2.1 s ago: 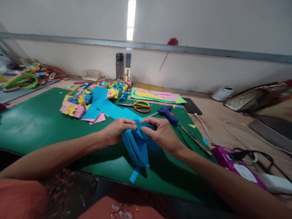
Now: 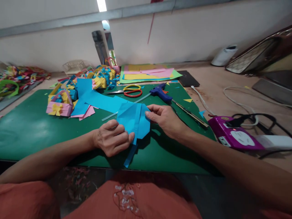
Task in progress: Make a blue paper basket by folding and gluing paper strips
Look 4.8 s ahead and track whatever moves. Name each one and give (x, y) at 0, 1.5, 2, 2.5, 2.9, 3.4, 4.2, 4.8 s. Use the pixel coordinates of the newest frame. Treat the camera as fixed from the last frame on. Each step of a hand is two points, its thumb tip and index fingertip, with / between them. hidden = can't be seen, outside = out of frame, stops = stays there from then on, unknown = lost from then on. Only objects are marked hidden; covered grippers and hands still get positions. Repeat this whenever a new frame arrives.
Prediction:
blue paper basket: (134, 122) (136, 124) (139, 127) (139, 130) (139, 130) (137, 131) (136, 128) (133, 125)
left hand: (130, 140)/(126, 144) (132, 142)/(131, 140) (133, 147)/(133, 145) (134, 147)/(134, 146) (135, 151)/(130, 147) (133, 151)/(130, 149) (130, 157)/(124, 153) (128, 146)/(123, 145)
right hand: (141, 114)/(143, 113) (147, 102)/(145, 110) (141, 111)/(152, 120) (141, 113)/(154, 120) (141, 113)/(153, 119) (140, 113)/(152, 120) (146, 104)/(148, 113) (144, 106)/(147, 115)

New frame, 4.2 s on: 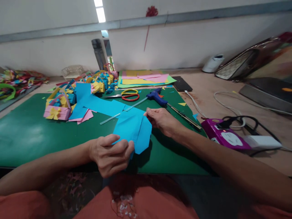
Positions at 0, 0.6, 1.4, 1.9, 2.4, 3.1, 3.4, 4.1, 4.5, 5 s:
blue paper basket: (133, 131) (130, 127) (128, 126) stops
blue hot glue gun: (156, 97) (156, 97) (156, 97) (156, 97) (156, 97) (156, 97) (156, 97) (153, 96) (163, 74) (155, 103)
left hand: (128, 159)/(122, 156) (125, 149)/(121, 148) (124, 115)/(113, 116) (123, 114)/(113, 115) (123, 114)/(115, 114) (123, 115)/(116, 115) (122, 114)/(115, 114) (122, 114)/(115, 114) (123, 116)/(116, 116) (121, 115)/(116, 114)
right hand: (143, 107)/(145, 116) (141, 110)/(144, 118) (143, 109)/(146, 124) (138, 125)/(146, 133) (138, 125)/(146, 133) (139, 127)/(145, 134) (138, 129)/(144, 135) (152, 100)/(155, 95) (162, 76)/(163, 80) (147, 116)/(149, 117)

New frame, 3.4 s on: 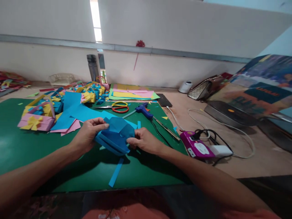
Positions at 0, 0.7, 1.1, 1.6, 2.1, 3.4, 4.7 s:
blue paper basket: (115, 136) (116, 136) (115, 138) (116, 137) (113, 141) (115, 144) (115, 144)
blue hot glue gun: (144, 110) (140, 109) (149, 91) (141, 116) (130, 132) (131, 133) (130, 135)
right hand: (126, 140)/(132, 146) (140, 112)/(143, 108) (148, 93)/(149, 96) (136, 128)/(137, 128) (128, 140)/(127, 134) (129, 142)/(126, 128) (129, 144)/(125, 130)

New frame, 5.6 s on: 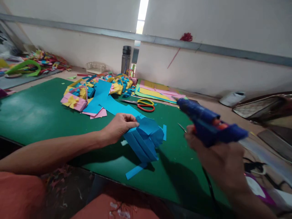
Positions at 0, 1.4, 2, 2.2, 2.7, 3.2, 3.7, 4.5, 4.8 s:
blue paper basket: (144, 139) (140, 155) (142, 157) (142, 157) (141, 156) (139, 159) (139, 165) (141, 164) (143, 158)
blue hot glue gun: (210, 123) (175, 124) stops
left hand: (140, 124)/(135, 125) (143, 137)/(140, 135) (145, 137)/(140, 135) (144, 137)/(140, 136) (144, 136)/(141, 136) (143, 138)/(141, 137) (145, 140)/(141, 142) (147, 140)/(143, 141) (146, 135)/(142, 138)
right hand: (187, 126)/(188, 128) (146, 133)/(144, 133) (148, 134)/(143, 135) (148, 135)/(142, 135) (149, 134)/(140, 132) (151, 135)/(142, 138) (144, 137)/(143, 142) (147, 138)/(144, 139) (147, 137)/(146, 137)

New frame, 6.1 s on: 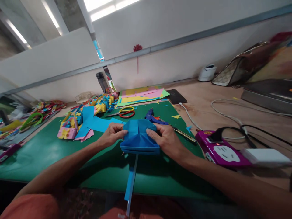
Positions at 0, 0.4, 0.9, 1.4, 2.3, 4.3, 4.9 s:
blue paper basket: (140, 137) (141, 139) (140, 141) (140, 138) (130, 129) (135, 113) (135, 113)
blue hot glue gun: (154, 118) (154, 118) (154, 118) (154, 118) (153, 120) (162, 110) (162, 110)
gray water bottle: (103, 83) (103, 83) (103, 83) (103, 83) (103, 83) (103, 83) (82, 58)
left hand: (129, 131)/(123, 138) (130, 132)/(125, 140) (131, 134)/(126, 141) (129, 129)/(123, 137) (121, 119)/(117, 126) (105, 76)/(104, 79) (58, 43)/(65, 49)
right hand: (145, 129)/(147, 135) (144, 129)/(145, 136) (144, 130)/(145, 137) (145, 129)/(146, 136) (149, 124)/(152, 120) (123, 108)/(123, 109) (108, 84)/(111, 81)

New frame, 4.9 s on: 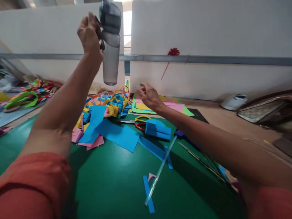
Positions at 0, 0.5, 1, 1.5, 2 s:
gray water bottle: (110, 44) (131, 119) (137, 127) (136, 128) (139, 133)
left hand: (88, 12)/(97, 25) (123, 88)/(120, 106) (148, 141)/(141, 123) (147, 141)/(138, 124) (148, 149)/(133, 117)
right hand: (136, 88)/(139, 84) (128, 92)/(137, 91) (136, 106)/(149, 105) (135, 117)/(139, 99) (135, 124)/(147, 94)

